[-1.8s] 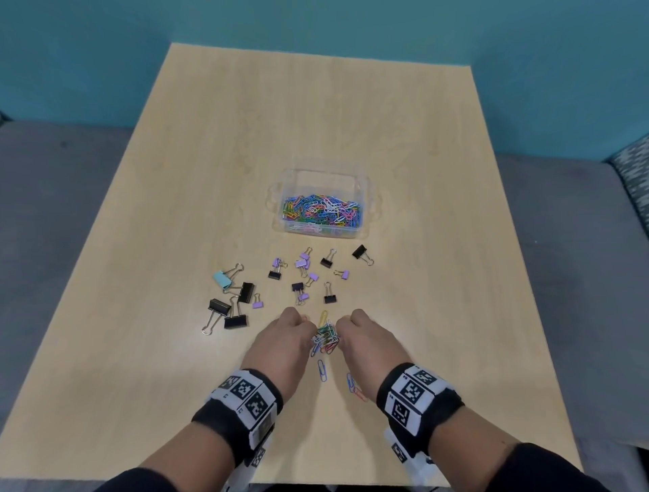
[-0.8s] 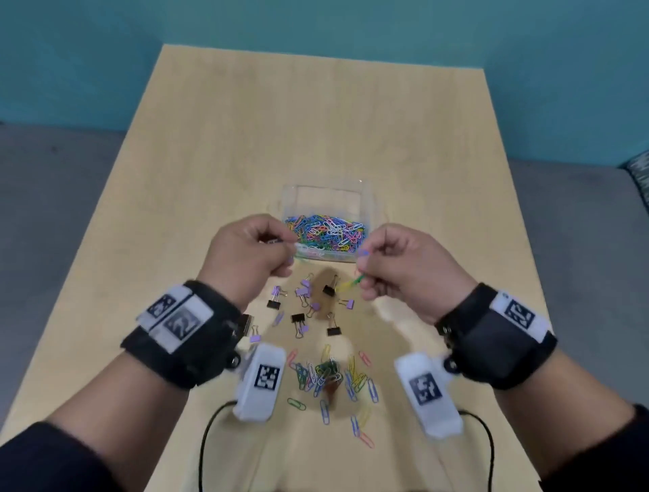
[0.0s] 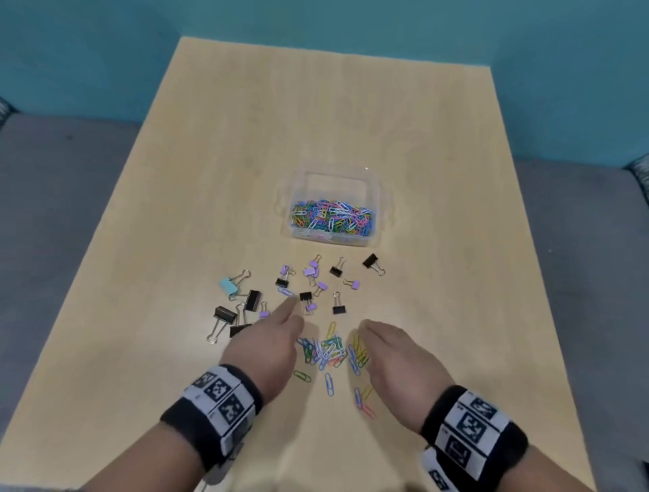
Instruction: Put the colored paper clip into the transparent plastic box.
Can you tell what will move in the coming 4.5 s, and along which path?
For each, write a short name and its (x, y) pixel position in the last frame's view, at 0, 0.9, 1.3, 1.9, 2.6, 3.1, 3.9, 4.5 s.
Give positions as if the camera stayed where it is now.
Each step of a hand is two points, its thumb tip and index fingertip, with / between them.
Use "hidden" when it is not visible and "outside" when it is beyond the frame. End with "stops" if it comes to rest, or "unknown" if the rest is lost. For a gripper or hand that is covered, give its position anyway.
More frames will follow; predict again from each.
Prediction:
pile of colored paper clips: (331, 353) (333, 383) (333, 375) (341, 365) (329, 376) (329, 376) (334, 383) (335, 365)
left hand: (280, 340)/(296, 329) (289, 395)/(301, 369) (324, 375)/(327, 345) (332, 363)/(334, 361) (311, 353)/(307, 357) (324, 212)/(323, 207) (292, 412)/(303, 360) (326, 362)/(324, 359)
right hand: (377, 373)/(363, 337) (373, 400)/(355, 358) (341, 378)/(338, 355) (348, 359)/(348, 362) (371, 337)/(371, 340) (356, 198)/(360, 195) (372, 417)/(370, 362) (349, 368)/(345, 362)

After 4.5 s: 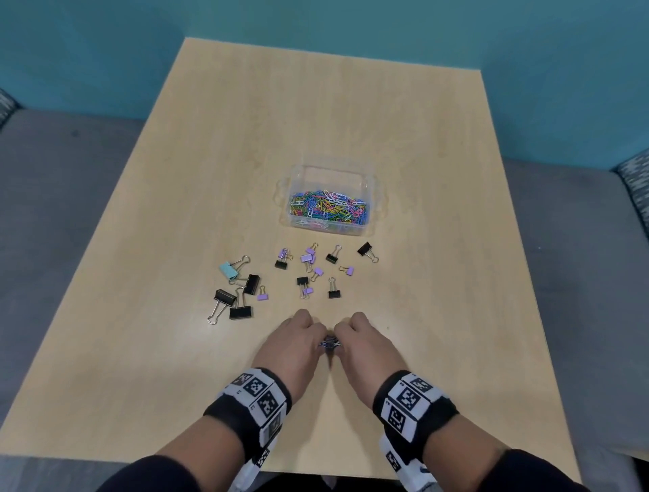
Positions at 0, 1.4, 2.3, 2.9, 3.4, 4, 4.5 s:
pile of colored paper clips: (330, 344) (338, 338) (335, 363) (337, 348) (330, 342) (337, 360) (337, 360)
left hand: (321, 342)/(319, 339) (323, 182)/(319, 181) (292, 389)/(302, 346) (321, 353)/(317, 342) (308, 341)/(318, 336) (286, 367)/(299, 350) (304, 290)/(303, 295)
right hand: (342, 348)/(339, 342) (356, 186)/(355, 184) (347, 415)/(359, 347) (341, 356)/(348, 335) (361, 358)/(342, 337) (376, 330)/(369, 331) (374, 283)/(373, 279)

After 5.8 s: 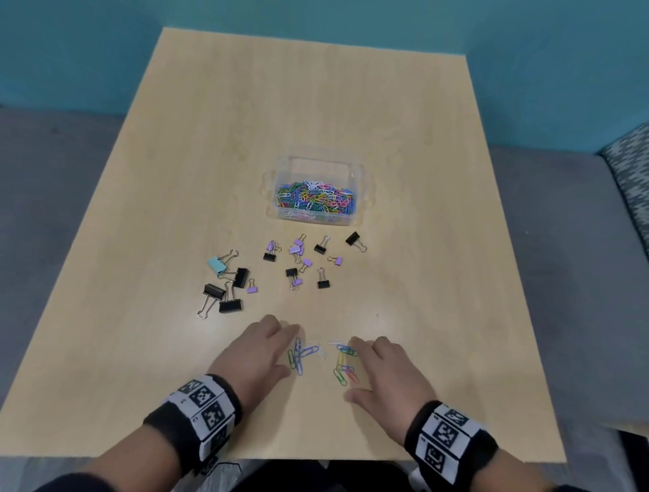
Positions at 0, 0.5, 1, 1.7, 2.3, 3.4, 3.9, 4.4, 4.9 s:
left hand: (287, 370)/(299, 327) (306, 357)/(311, 332) (311, 337)/(310, 337) (292, 279)/(284, 283) (294, 221)/(295, 210) (299, 355)/(300, 352) (304, 349)/(306, 345) (290, 382)/(310, 369) (304, 356)/(319, 351)
right hand: (345, 394)/(350, 343) (336, 368)/(337, 331) (334, 338)/(335, 335) (363, 287)/(370, 289) (365, 222)/(360, 215) (339, 365)/(343, 356) (350, 350)/(343, 349) (355, 362)/(334, 349) (372, 383)/(354, 360)

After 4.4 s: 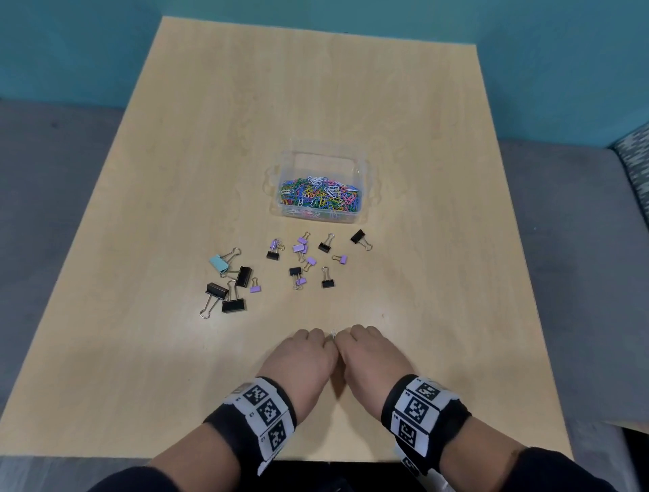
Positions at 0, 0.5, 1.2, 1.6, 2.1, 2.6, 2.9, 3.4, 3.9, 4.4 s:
pile of colored paper clips: (332, 356) (333, 358) (332, 357) (371, 335) hidden hidden hidden hidden (375, 266) hidden
left hand: (294, 384)/(314, 370) (308, 357)/(323, 352) (305, 363)/(310, 362) (314, 334)/(321, 320) (337, 350)/(325, 347) (311, 346)/(322, 349) (315, 352)/(323, 355) (309, 358)/(317, 355) (307, 331)/(304, 322) (310, 136)/(319, 155)
right hand: (359, 363)/(338, 350) (377, 385)/(359, 362) (377, 354)/(370, 350) (370, 317)/(364, 324) (344, 338)/(344, 332) (348, 330)/(340, 333) (346, 333)/(342, 335) (343, 334)/(343, 333) (370, 248)/(364, 254) (340, 138)/(340, 159)

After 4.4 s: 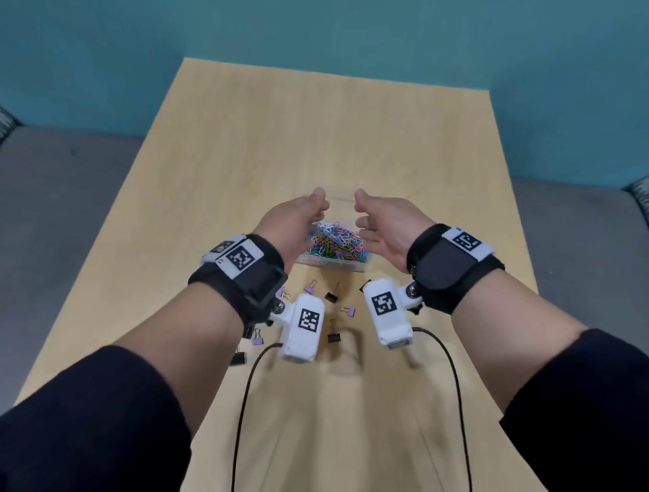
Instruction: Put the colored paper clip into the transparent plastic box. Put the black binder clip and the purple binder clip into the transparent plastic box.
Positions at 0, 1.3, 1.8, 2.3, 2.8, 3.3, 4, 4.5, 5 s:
teal binder clip: hidden (203, 307) (190, 326) (176, 345) (161, 366) hidden hidden hidden hidden
large black binder clip: (217, 342) (217, 342) (217, 342) (197, 350) (176, 358) hidden hidden hidden hidden
large black binder clip: (238, 358) (238, 358) (238, 358) (238, 358) (238, 358) (237, 359) (238, 364) (239, 367) (282, 300)
small black binder clip: hidden hidden hidden (374, 338) hidden hidden hidden (352, 217) (352, 217)
left hand: (322, 190)/(330, 207) (207, 307)/(212, 300) (199, 323)/(186, 344) (233, 332)/(210, 337) (177, 339)/(184, 346) (241, 342)/(210, 358) (258, 356)/(230, 339) (247, 348)/(240, 358) (334, 186)/(328, 187)
right hand: (353, 193)/(351, 210) (365, 304)/(367, 315) (353, 324)/(358, 319) (360, 313)/(374, 325) (319, 330)/(339, 323) (346, 322)/(346, 327) (341, 192)/(336, 199) (408, 243)/(407, 249) (406, 301)/(414, 308)

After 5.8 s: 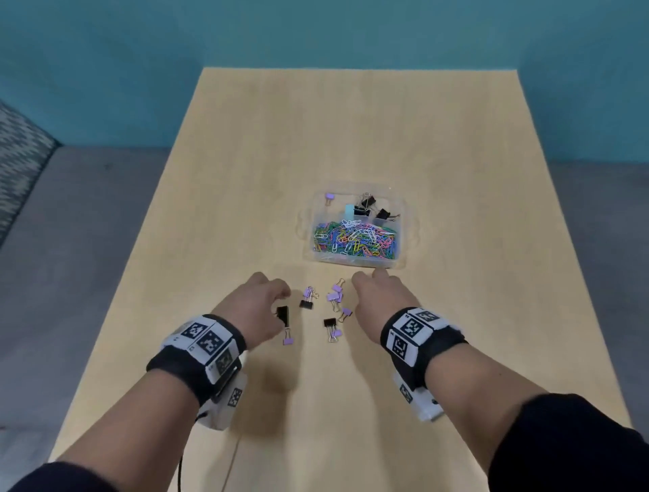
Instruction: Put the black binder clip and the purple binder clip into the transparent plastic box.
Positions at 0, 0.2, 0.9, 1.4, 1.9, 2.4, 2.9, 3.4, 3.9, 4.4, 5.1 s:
large black binder clip: (282, 315) hidden hidden hidden hidden hidden hidden hidden (328, 211) stops
small black binder clip: (330, 323) (330, 323) (330, 323) (330, 328) (367, 310) (392, 285) (413, 263) (432, 245) hidden hidden hidden
purple binder clip: (335, 334) (335, 334) (335, 334) (352, 341) (375, 351) hidden hidden hidden hidden hidden hidden
left hand: (274, 320)/(288, 297) (284, 318)/(286, 308) (301, 333)/(274, 333) (280, 341)/(277, 337) (282, 316)/(289, 304) (317, 303)/(302, 299) (304, 245)/(309, 244) (343, 190)/(355, 181) (309, 297)/(312, 278) (298, 290)/(297, 287) (275, 308)/(284, 303)
right hand: (369, 305)/(361, 292) (377, 309)/(365, 292) (338, 314)/(353, 320) (335, 336)/(339, 330) (359, 329)/(347, 319) (335, 310)/(360, 307) (356, 317)/(351, 304) (419, 223)/(420, 221) (366, 167)/(368, 174) (359, 292)/(344, 284) (365, 307)/(365, 306)

